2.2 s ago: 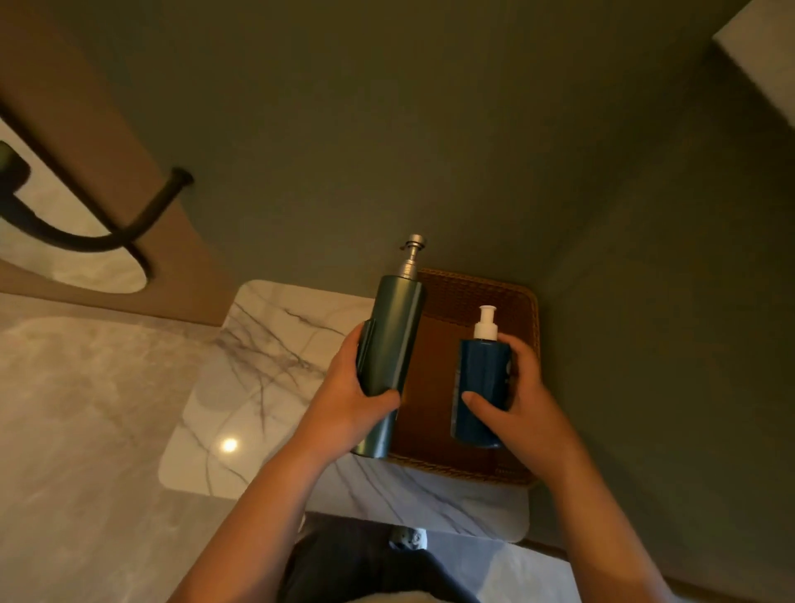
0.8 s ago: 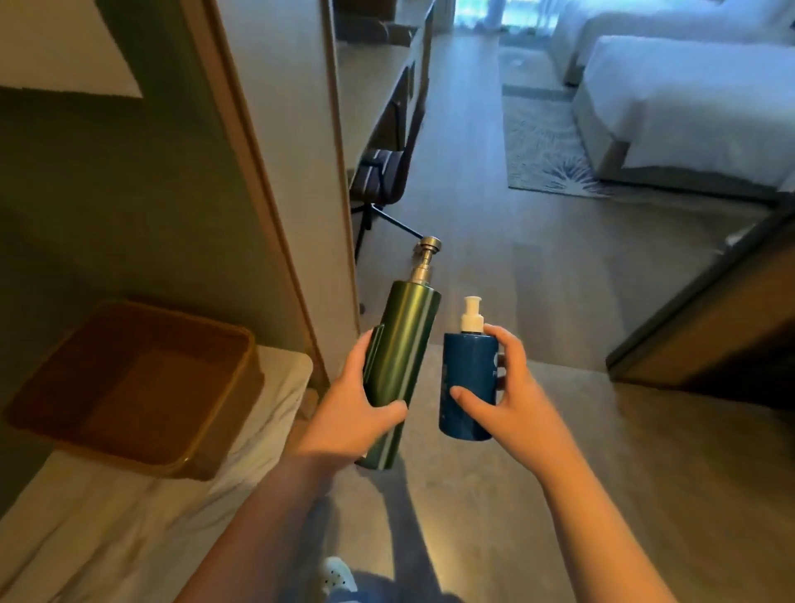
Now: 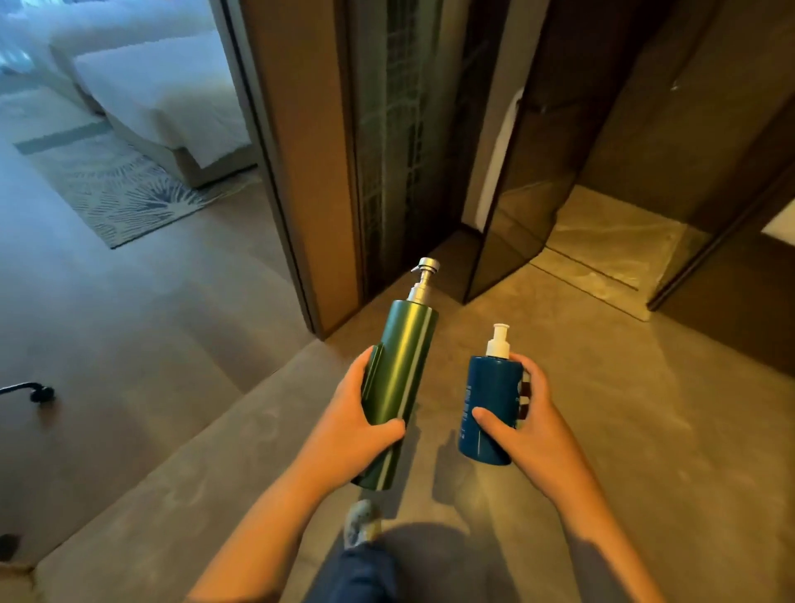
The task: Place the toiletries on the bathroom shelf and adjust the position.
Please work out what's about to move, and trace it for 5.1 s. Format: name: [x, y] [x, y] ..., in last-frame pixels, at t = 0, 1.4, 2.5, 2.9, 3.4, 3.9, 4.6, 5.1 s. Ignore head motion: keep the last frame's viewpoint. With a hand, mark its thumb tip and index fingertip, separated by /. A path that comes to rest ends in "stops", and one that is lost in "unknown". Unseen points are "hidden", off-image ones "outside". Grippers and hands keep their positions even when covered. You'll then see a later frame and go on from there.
green body cleanser pump bottle: [396, 380] [643, 212] [672, 144] [671, 141] [707, 103] [707, 87] [694, 47] [668, 33]
blue bottle with white pump: [491, 402] [674, 238] [705, 152] [700, 147] [737, 104] [739, 91] [717, 46] [691, 35]
left hand: [409, 417]/[380, 338] [637, 237]/[650, 189] [674, 154]/[672, 133] [672, 149]/[667, 133] [710, 111]/[702, 96] [709, 95]/[701, 78] [698, 52]/[690, 41] [674, 40]/[662, 27]
right hand: [471, 410]/[509, 352] [654, 241]/[695, 216] [694, 154]/[719, 136] [688, 150]/[714, 134] [724, 110]/[749, 90] [727, 97]/[752, 76] [710, 50]/[726, 34] [686, 39]/[695, 23]

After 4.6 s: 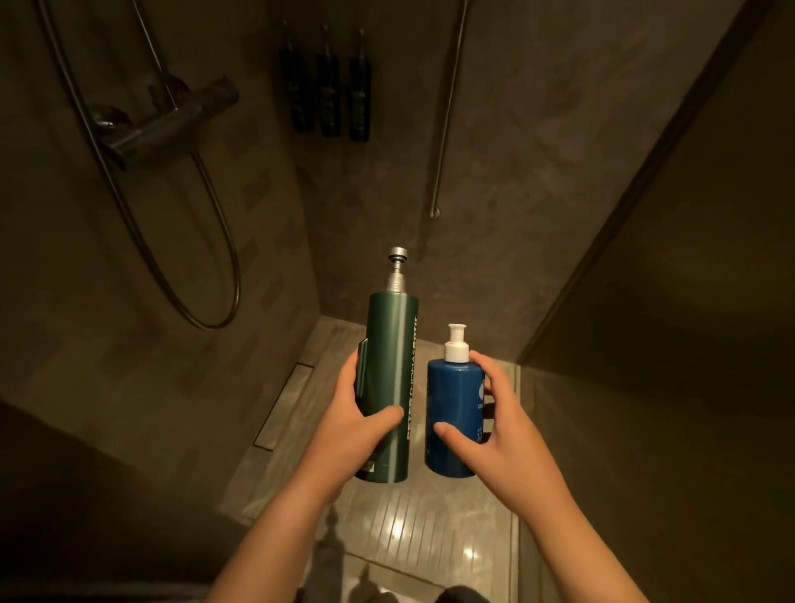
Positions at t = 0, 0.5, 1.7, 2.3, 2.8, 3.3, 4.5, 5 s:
green body cleanser pump bottle: [389, 373] [314, 285] [106, 114] outside outside outside outside outside
blue bottle with white pump: [455, 410] [376, 286] [185, 97] outside outside outside outside outside
left hand: [404, 410]/[373, 338] [337, 311]/[288, 261] [174, 134]/[51, 63] outside outside outside outside outside
right hand: [434, 428]/[470, 350] [366, 308]/[381, 245] [194, 125]/[155, 38] outside outside outside outside outside

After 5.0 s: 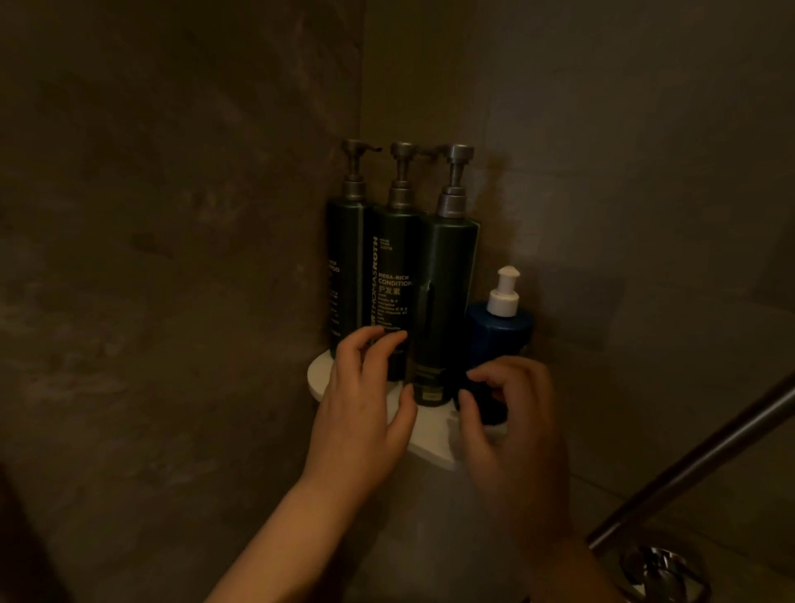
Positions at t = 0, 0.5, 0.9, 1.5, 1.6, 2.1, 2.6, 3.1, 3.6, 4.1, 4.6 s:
green shampoo pump bottle: [350, 266] [350, 266] [361, 270] [361, 263] [358, 258] [360, 288] [367, 287] stops
left hand: [412, 387]/[403, 330] [360, 350]/[334, 285] [367, 349]/[338, 284] [360, 346]/[330, 280] [353, 346]/[322, 280] [351, 360]/[305, 288] [362, 355]/[318, 291] [364, 354]/[313, 293] [364, 357]/[313, 294] [364, 356]/[315, 293] [365, 356]/[308, 297]
right hand: [463, 396]/[471, 375] [371, 250]/[369, 219] [353, 149]/[357, 122] [344, 128]/[334, 125] [341, 121]/[329, 115] [339, 148]/[317, 141] [353, 141]/[327, 137] [344, 140]/[326, 134] [353, 134]/[312, 124] [376, 146]/[314, 138] [371, 148]/[316, 137]

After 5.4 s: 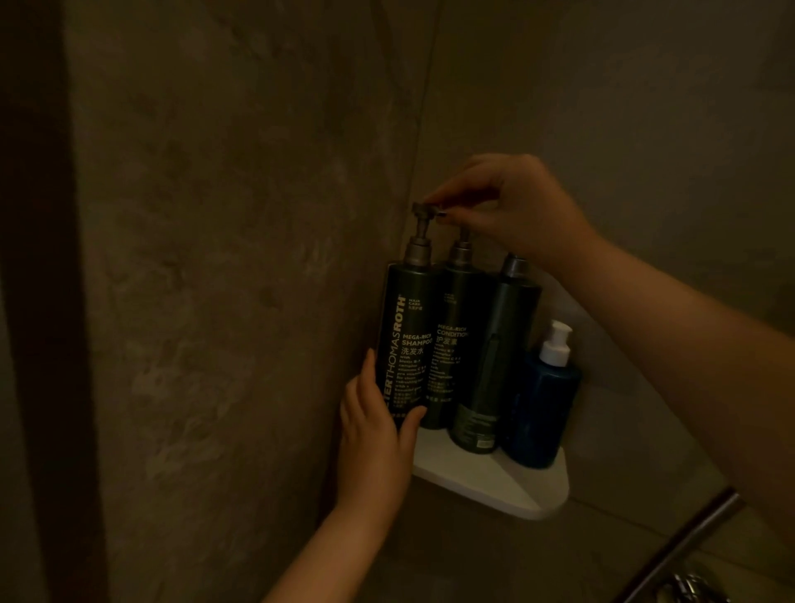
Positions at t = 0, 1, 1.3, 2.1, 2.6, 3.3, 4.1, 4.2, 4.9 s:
green shampoo pump bottle: [407, 334] [403, 329] [400, 328] [393, 320] stops
green conditioner pump bottle: [450, 333] [450, 333] [450, 333] [450, 333] [450, 333] [441, 332] [439, 341] stops
left hand: [425, 405]/[373, 345] [413, 414]/[365, 360] [410, 424]/[365, 364] [435, 437]/[385, 371] [433, 414]/[383, 360] [436, 422]/[396, 364] [449, 431]/[396, 364] [450, 431]/[394, 366] [452, 416]/[395, 352]
right hand: [442, 215]/[425, 194] [430, 214]/[413, 196] [425, 209]/[411, 193] [447, 200]/[406, 196] [451, 206]/[411, 200] [472, 207]/[453, 203] [471, 220]/[441, 206] [465, 220]/[438, 203] [469, 204]/[444, 201]

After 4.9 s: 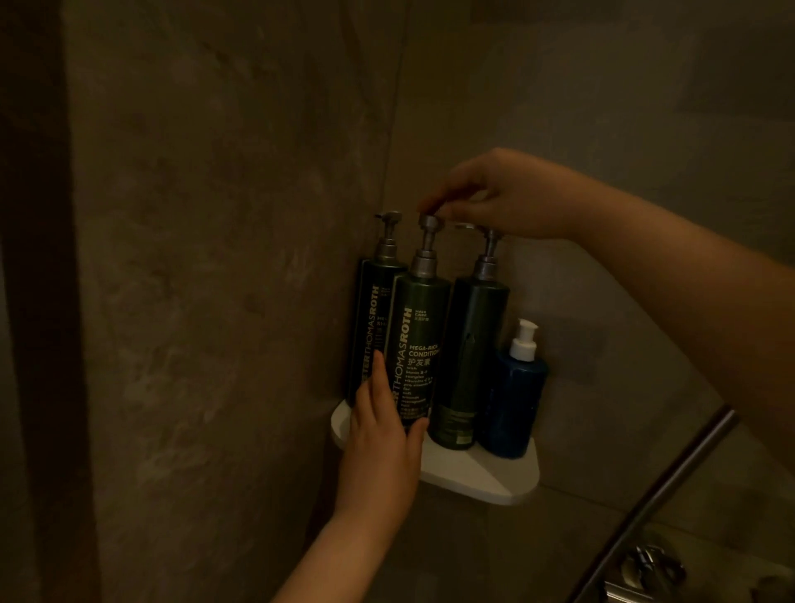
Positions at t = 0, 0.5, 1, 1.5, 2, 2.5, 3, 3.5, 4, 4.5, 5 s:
left hand: [431, 413]/[375, 354] [431, 413]/[374, 355] [430, 414]/[373, 356] [429, 415]/[372, 355] [431, 414]/[373, 354] [428, 415]/[374, 353] [425, 422]/[369, 363] [424, 423]/[369, 364] [425, 419]/[369, 357] [416, 447]/[397, 375] [424, 436]/[412, 357]
right hand: [440, 213]/[417, 210] [440, 215]/[422, 213] [433, 213]/[432, 216] [453, 221]/[422, 210] [444, 223]/[427, 213] [429, 221]/[424, 210] [426, 221]/[421, 212] [427, 224]/[421, 213] [432, 223]/[428, 216] [439, 218]/[432, 215] [445, 217]/[436, 214]

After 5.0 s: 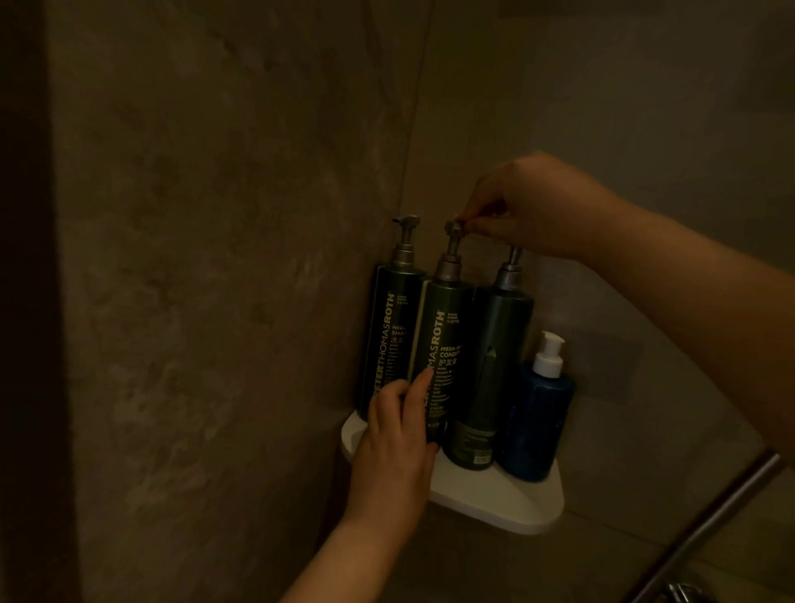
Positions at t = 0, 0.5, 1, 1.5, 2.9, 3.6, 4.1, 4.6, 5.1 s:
green body cleanser pump bottle: [489, 362] [489, 362] [489, 362] [493, 360] [465, 373] stops
left hand: [438, 453]/[428, 369] [436, 431]/[435, 352] [435, 422]/[440, 348] [462, 437]/[450, 375] [482, 445]/[440, 374] [494, 448]/[436, 377] [475, 436]/[433, 379] [477, 436]/[421, 383] [473, 446]/[423, 379]
right hand: [466, 221]/[456, 218] [463, 223]/[458, 221] [466, 218]/[460, 216] [504, 230]/[491, 229] [516, 246]/[489, 219] [499, 247]/[475, 214] [495, 246]/[473, 215] [494, 247]/[469, 210] [501, 237]/[486, 203]

